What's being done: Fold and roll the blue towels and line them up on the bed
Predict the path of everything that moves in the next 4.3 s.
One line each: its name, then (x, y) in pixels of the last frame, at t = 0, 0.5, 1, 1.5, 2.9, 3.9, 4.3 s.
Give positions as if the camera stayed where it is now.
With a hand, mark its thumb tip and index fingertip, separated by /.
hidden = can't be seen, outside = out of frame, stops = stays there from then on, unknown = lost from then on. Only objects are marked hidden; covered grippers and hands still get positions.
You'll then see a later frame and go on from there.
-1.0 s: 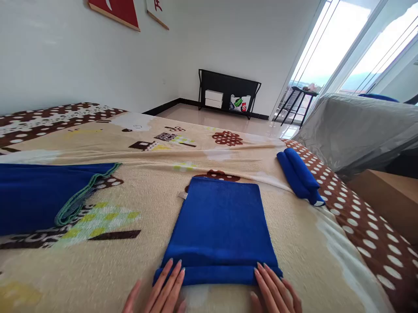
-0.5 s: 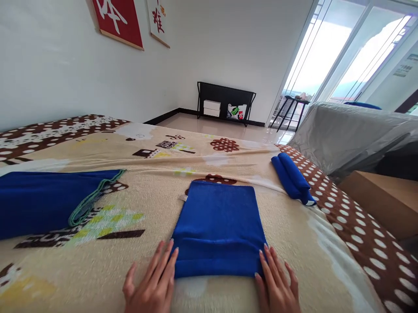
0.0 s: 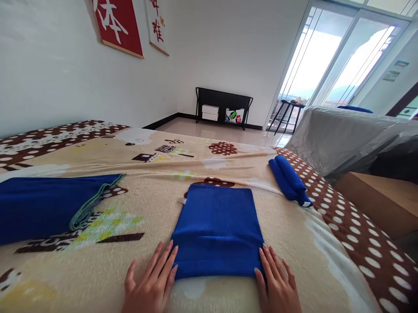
blue towel: (218, 228) (219, 227) (217, 227) (217, 230) (218, 241) (218, 242) (218, 237)
left hand: (171, 268)/(180, 245) (184, 257)/(187, 237) (177, 252)/(181, 232) (162, 277)/(173, 266) (204, 273)/(208, 251) unknown
right hand: (257, 272)/(260, 250) (251, 262)/(254, 243) (256, 256)/(256, 236) (266, 275)/(260, 262) (237, 270)/(235, 251) (269, 291)/(259, 275) (262, 276)/(255, 264)

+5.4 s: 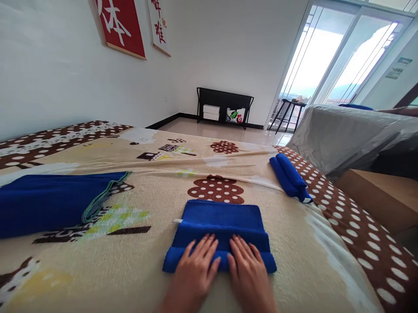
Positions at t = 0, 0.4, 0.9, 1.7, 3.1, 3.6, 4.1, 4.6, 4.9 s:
left hand: (210, 258)/(217, 240) (210, 258)/(220, 242) (208, 252)/(214, 239) (192, 202)/(194, 200) (188, 207)/(195, 197) (171, 266)/(190, 250) (183, 264)/(198, 249) (194, 274)/(205, 252) (212, 271)/(215, 242)
right hand: (235, 257)/(232, 241) (233, 260)/(228, 244) (238, 256)/(234, 243) (252, 208)/(254, 206) (260, 216)/(253, 206) (268, 271)/(254, 255) (261, 269)/(247, 250) (258, 276)/(251, 251) (235, 272)/(235, 245)

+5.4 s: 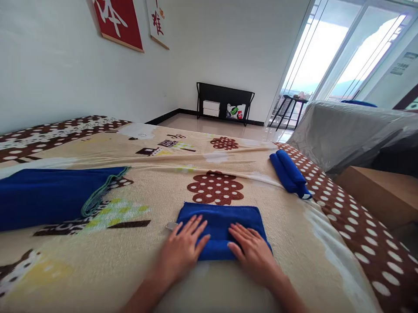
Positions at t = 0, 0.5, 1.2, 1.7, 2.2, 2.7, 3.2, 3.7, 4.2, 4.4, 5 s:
blue towel: (219, 232) (218, 232) (219, 232) (219, 233) (218, 231) (219, 228) (219, 227) (217, 233) (217, 230) (219, 226) (225, 225)
left hand: (207, 241)/(208, 224) (216, 239)/(222, 221) (175, 264)/(189, 247) (190, 246)/(202, 235) (206, 254)/(209, 230) (190, 224)/(191, 209) (181, 240)/(192, 229) (199, 238)/(210, 225) (187, 238)/(192, 220) (187, 230)/(193, 217) (189, 235)/(192, 225)
right hand: (229, 246)/(228, 230) (228, 241)/(221, 224) (263, 267)/(254, 249) (253, 247)/(241, 237) (240, 253)/(235, 233) (251, 229)/(249, 216) (258, 241)/(247, 230) (237, 245)/(225, 222) (250, 241)/(246, 224) (247, 237)/(243, 221) (258, 227)/(255, 213)

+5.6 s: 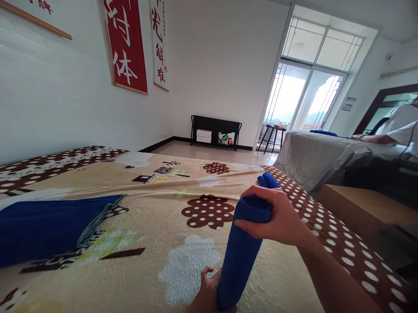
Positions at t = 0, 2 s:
blue towel: (242, 250) (256, 191)
right hand: (236, 225)/(241, 210) (266, 209)/(261, 203)

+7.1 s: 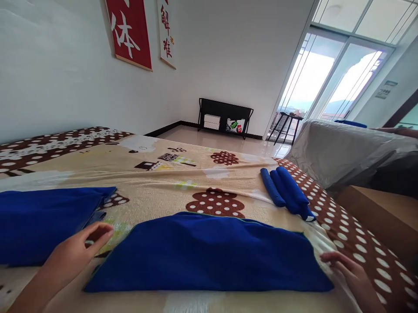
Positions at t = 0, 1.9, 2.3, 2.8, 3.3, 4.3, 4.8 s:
blue towel: (212, 256) (234, 268) (213, 248) (210, 239) (204, 239) hidden hidden
right hand: (327, 258)/(322, 259) outside (311, 189)/(313, 191) (277, 194)/(280, 193) (258, 193)/(261, 191) unknown

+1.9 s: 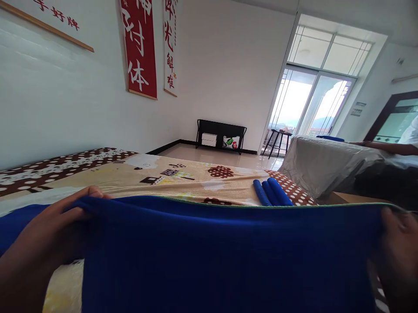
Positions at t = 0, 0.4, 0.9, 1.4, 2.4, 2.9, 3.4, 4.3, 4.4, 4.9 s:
blue towel: (229, 261) (211, 246) (209, 246) (203, 247) hidden hidden (204, 257) stops
right hand: (383, 210)/(379, 207) (293, 193)/(295, 195) (268, 201)/(271, 201) (252, 202)/(255, 200) unknown

